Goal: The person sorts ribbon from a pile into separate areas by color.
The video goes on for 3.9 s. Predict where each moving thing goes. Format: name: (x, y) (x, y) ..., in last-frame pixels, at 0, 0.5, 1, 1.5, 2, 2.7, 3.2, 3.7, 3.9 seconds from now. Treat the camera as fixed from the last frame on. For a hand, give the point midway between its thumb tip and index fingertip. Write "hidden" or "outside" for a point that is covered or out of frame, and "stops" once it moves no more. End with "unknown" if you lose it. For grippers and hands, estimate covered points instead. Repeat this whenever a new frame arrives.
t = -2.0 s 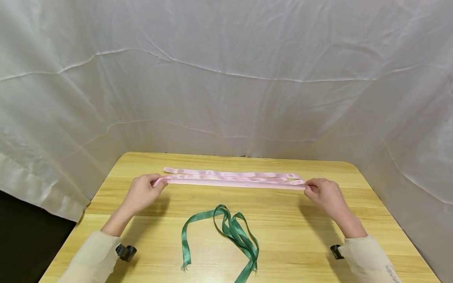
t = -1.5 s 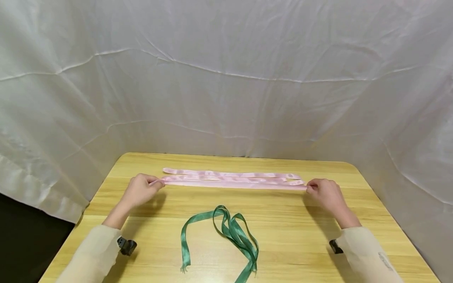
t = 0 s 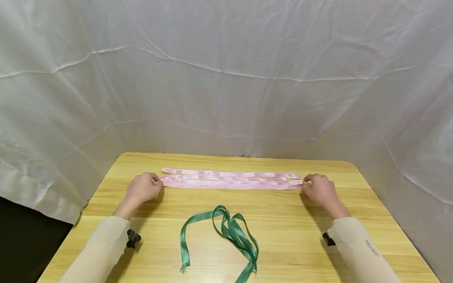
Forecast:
green satin ribbon: (237, 215) (237, 215) (237, 215) (237, 215) (233, 236) (234, 212) (233, 205) (230, 209) (229, 207)
left hand: (161, 183) (170, 179) (209, 198) (228, 213) (233, 227) (234, 221) (230, 214) (225, 216) (221, 215)
right hand: (304, 183) (288, 183) (252, 203) (239, 220) (237, 233) (239, 212) (236, 205) (237, 213) (239, 211)

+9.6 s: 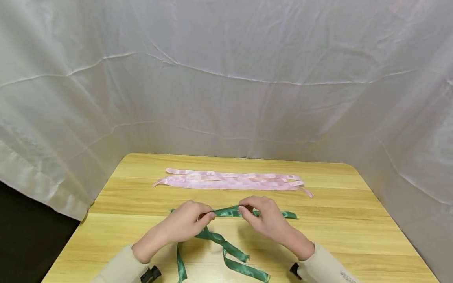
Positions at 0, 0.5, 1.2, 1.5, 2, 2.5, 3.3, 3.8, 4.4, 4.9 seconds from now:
green satin ribbon: (226, 211) (230, 201) (233, 202) (234, 207) (234, 217) stops
left hand: (211, 220) (198, 209) (187, 208) (188, 212) (186, 219) (185, 221) (185, 220) (191, 210) (196, 226) (194, 224)
right hand: (240, 208) (262, 201) (280, 206) (281, 211) (275, 219) (274, 220) (275, 219) (266, 218) (267, 221) (278, 220)

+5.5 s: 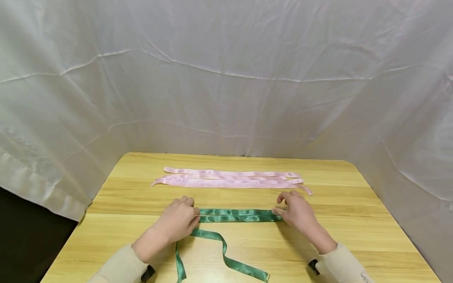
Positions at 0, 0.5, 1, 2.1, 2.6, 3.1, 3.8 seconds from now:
green satin ribbon: (221, 238) (221, 238) (224, 241) (230, 225) (230, 221) (231, 220) (233, 224)
left hand: (200, 221) (221, 235) (220, 237) (215, 230) (201, 226) (188, 220) (178, 225)
right hand: (276, 209) (238, 228) (223, 246) (246, 224) (262, 222) (274, 221) (289, 226)

